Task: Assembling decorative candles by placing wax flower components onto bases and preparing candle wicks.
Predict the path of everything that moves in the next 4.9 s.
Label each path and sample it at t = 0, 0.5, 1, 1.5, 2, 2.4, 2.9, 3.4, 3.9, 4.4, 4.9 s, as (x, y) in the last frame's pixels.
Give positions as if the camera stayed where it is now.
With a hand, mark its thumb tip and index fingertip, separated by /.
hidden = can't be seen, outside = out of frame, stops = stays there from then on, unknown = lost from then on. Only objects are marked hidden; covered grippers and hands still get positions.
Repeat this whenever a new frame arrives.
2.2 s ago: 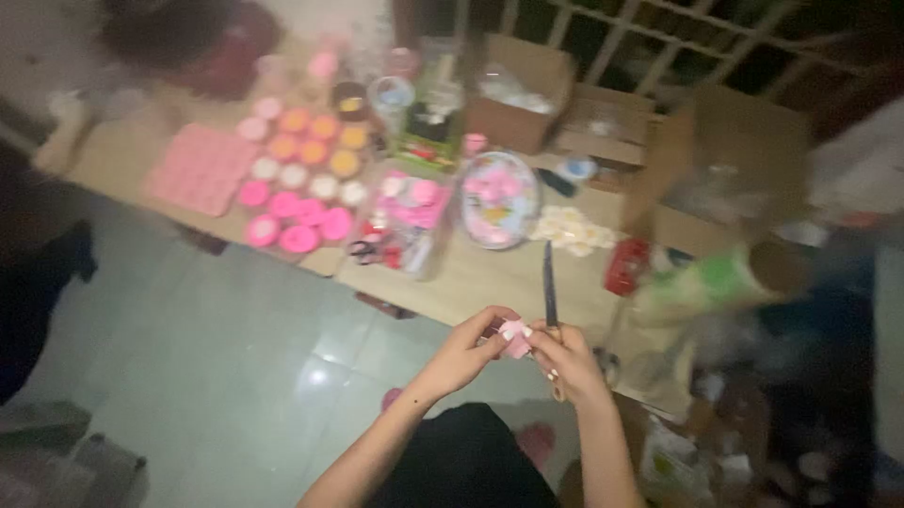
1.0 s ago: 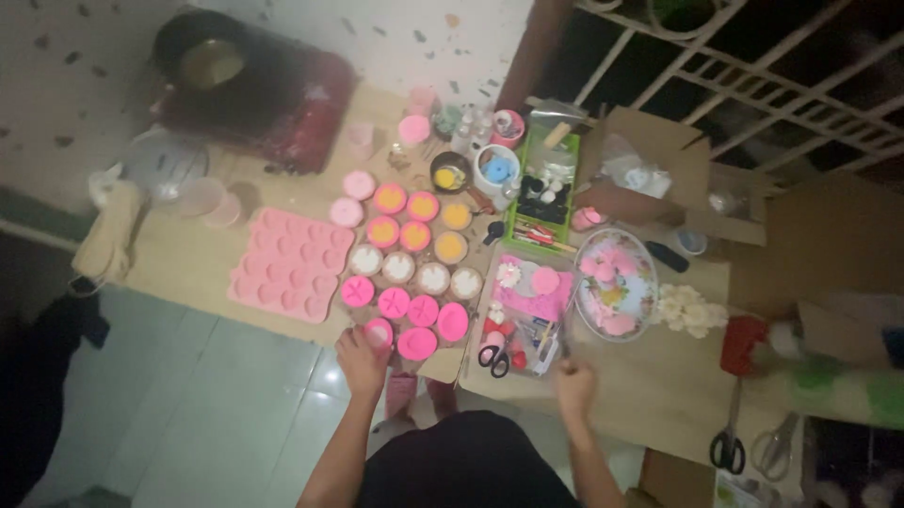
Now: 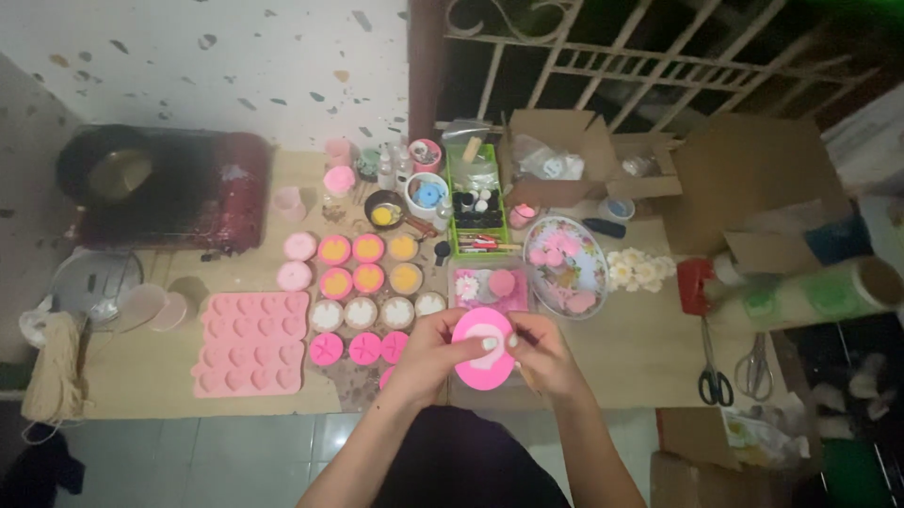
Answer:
bright pink round silicone mold: (483, 347) (500, 337) (531, 341) (545, 350) (553, 338) (559, 349) (561, 333) (555, 341) (546, 342) (358, 352) (358, 385)
round pale pink wax flower: (483, 346) (501, 335) (535, 343) (546, 352) (551, 342) (560, 356) (563, 341) (563, 347) (613, 334) (568, 334) (526, 323)
left hand: (488, 344)/(491, 330) (504, 338)/(501, 318) (530, 346)/(532, 323) (540, 356)/(546, 338) (535, 324)/(539, 329) (528, 332)/(539, 329) (533, 321)/(538, 324) (528, 329)/(538, 333) (526, 326)/(533, 331) (337, 364)/(346, 360) (357, 398)/(346, 400)
right hand: (505, 337)/(495, 335) (521, 341)/(515, 328) (560, 329)/(533, 317) (562, 338)/(553, 337) (568, 333)/(557, 326) (591, 334)/(566, 313) (545, 361)/(598, 320) (540, 368)/(608, 323) (576, 344)/(628, 302) (584, 329)/(568, 328) (544, 324)/(533, 321)

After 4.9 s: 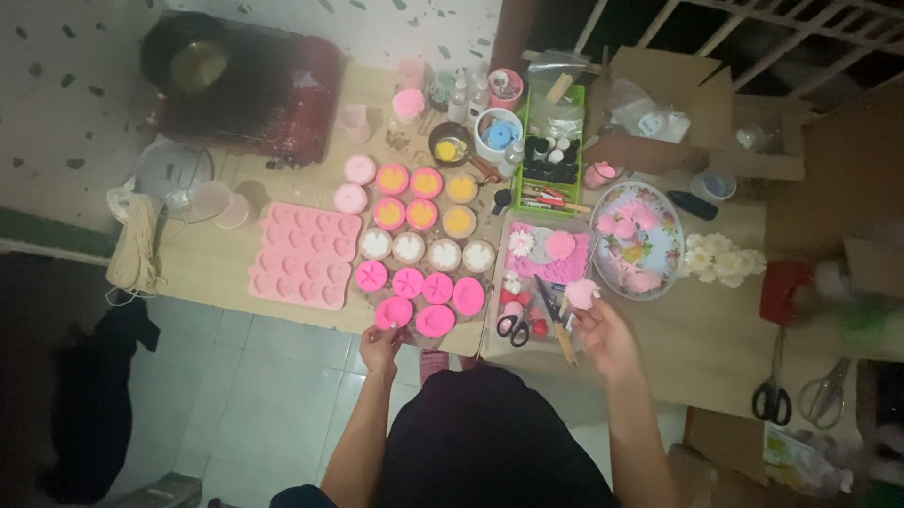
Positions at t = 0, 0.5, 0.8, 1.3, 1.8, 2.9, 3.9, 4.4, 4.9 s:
round pale pink wax flower: (581, 294) (577, 302) (593, 313) (621, 315) (682, 303) (642, 273) (631, 274) stops
left hand: (392, 325)/(380, 324) (403, 296)/(398, 296) (559, 308)/(568, 291) (577, 300)/(590, 298) (534, 302)/(548, 284) (362, 357)/(369, 356) (251, 377)/(251, 379) (297, 294)/(297, 272) (325, 281)/(321, 247)
right hand: (598, 298)/(586, 293) (602, 305)/(588, 293) (615, 318)/(601, 300) (649, 323)/(627, 304) (696, 316)/(695, 307) (634, 273)/(637, 280) (402, 248)/(422, 218) (397, 252)/(408, 222) (393, 252)/(403, 220)

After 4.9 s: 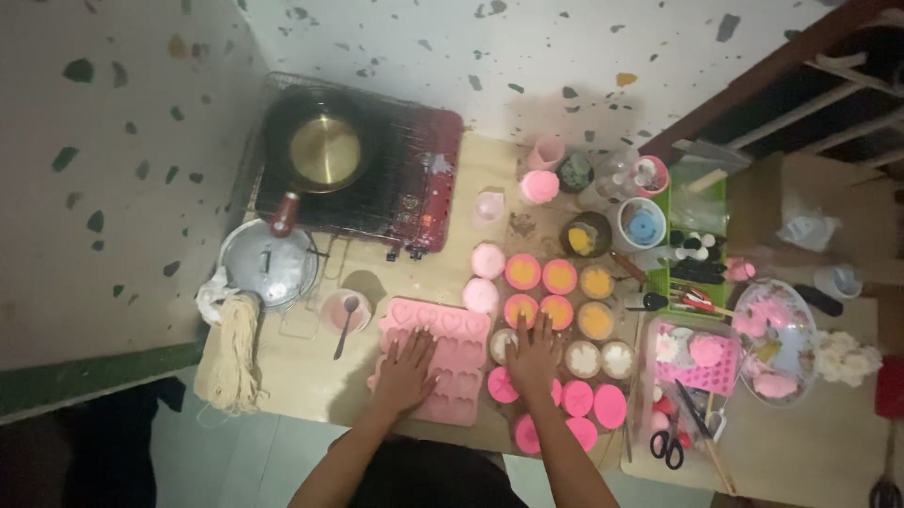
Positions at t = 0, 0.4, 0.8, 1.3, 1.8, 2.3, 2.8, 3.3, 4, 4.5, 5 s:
translucent round silicone mold: (595, 322) (595, 322) (595, 322) (585, 315) (628, 411) (630, 452) (628, 449) (633, 471) (628, 486) (608, 489) (586, 458)
yellow wax flower: (595, 322) (595, 322) (595, 322) (584, 315) (628, 408) (630, 450) (628, 446) (633, 469) (627, 490) (608, 495) (586, 465)
left hand: (437, 376)/(433, 337) (436, 374)/(434, 335) (439, 391)/(440, 349) (443, 396)/(437, 366) (599, 388)/(597, 370) (603, 420)/(604, 403) (602, 419)/(604, 399) (610, 434)/(616, 416) (604, 450)/(606, 427) (595, 462)/(597, 440) (583, 433)/(582, 411)
right hand: (509, 344)/(523, 311) (548, 359)/(582, 347) (550, 360)/(579, 347) (578, 314)/(598, 312) (625, 395)/(621, 379) (610, 423)/(604, 419) (614, 423)/(598, 411) (616, 422)/(607, 421) (590, 440)/(594, 429) (586, 426)/(584, 435) (589, 407)/(572, 411)

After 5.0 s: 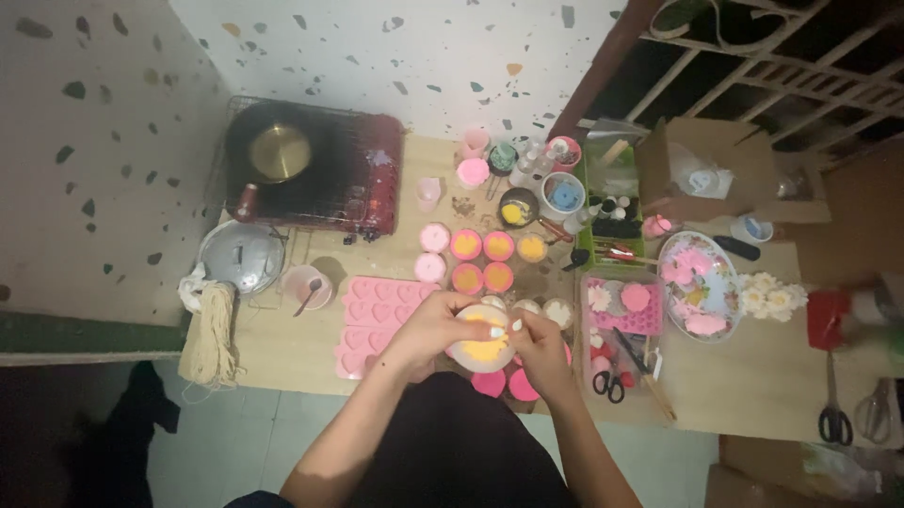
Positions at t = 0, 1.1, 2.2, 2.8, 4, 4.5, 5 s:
translucent round silicone mold: (482, 337) (502, 315) (504, 312) (498, 332) (495, 301) (498, 300) (502, 302)
yellow wax flower: (482, 343) (503, 309) (503, 311) (498, 330) (495, 300) (500, 305) (504, 302)
left hand: (494, 333)/(498, 320) (506, 319)/(492, 303) (510, 317)/(513, 296) (502, 340)/(507, 325) (504, 306)/(503, 284) (502, 288)/(507, 280) (509, 307)/(508, 291)
right hand: (512, 324)/(503, 334) (541, 318)/(529, 327) (535, 317)/(520, 317) (521, 333)/(521, 341) (521, 318)/(517, 317) (518, 327)/(514, 316) (515, 331)/(514, 315)

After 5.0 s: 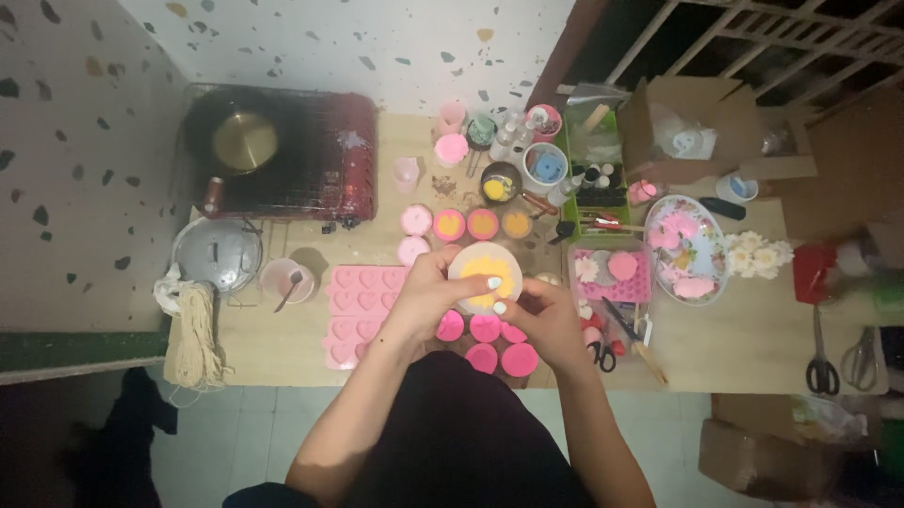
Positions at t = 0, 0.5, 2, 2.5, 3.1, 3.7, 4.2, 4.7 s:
translucent round silicone mold: (484, 278) (487, 280) (490, 278) (494, 278) (501, 268) (498, 265) (508, 261) (482, 275)
yellow wax flower: (486, 278) (488, 281) (490, 278) (494, 281) (507, 271) (510, 273) (533, 265) (588, 261)
left hand: (490, 283)/(490, 267) (486, 277)/(497, 266) (465, 249)/(481, 257) (464, 253)/(482, 259) (475, 279)/(479, 262) (477, 281)/(483, 259) (491, 282)/(491, 262) (452, 279)/(458, 263)
right hand: (499, 307)/(498, 291) (505, 313)/(500, 290) (476, 312)/(531, 254) (481, 313)/(522, 253) (486, 295)/(548, 234) (493, 296)/(566, 232) (511, 286)/(579, 255) (623, 266)/(593, 240)

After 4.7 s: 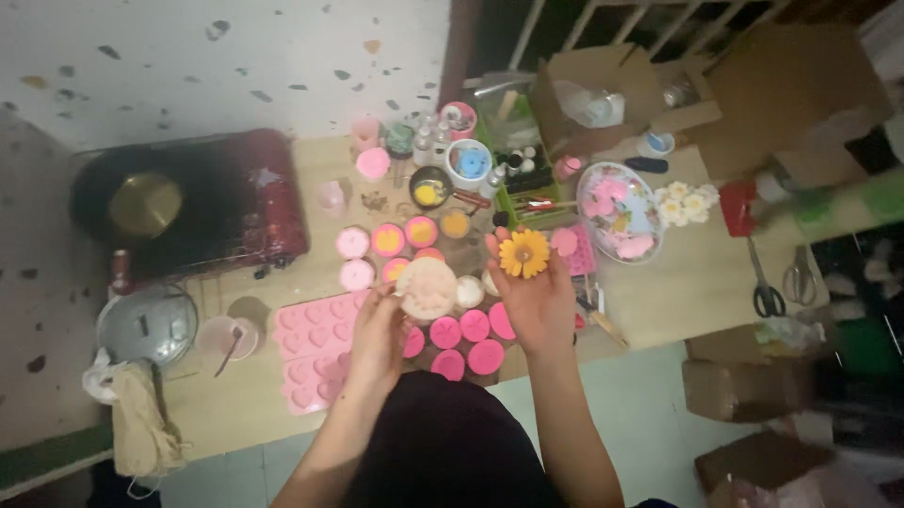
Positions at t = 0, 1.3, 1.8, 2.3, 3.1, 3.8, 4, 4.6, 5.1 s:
translucent round silicone mold: (427, 288) hidden (503, 274) (458, 344) (306, 398) (241, 300) (252, 298) (328, 273) (349, 270)
yellow wax flower: (523, 253) (669, 254) (677, 243) stops
right hand: (557, 251)/(524, 231) (675, 262)/(675, 258) (577, 271)/(562, 268) (470, 329)/(458, 318) (350, 286)/(351, 283) (337, 274)/(338, 270) (333, 269)/(330, 261) (347, 289)/(371, 253) (361, 295)/(400, 271)

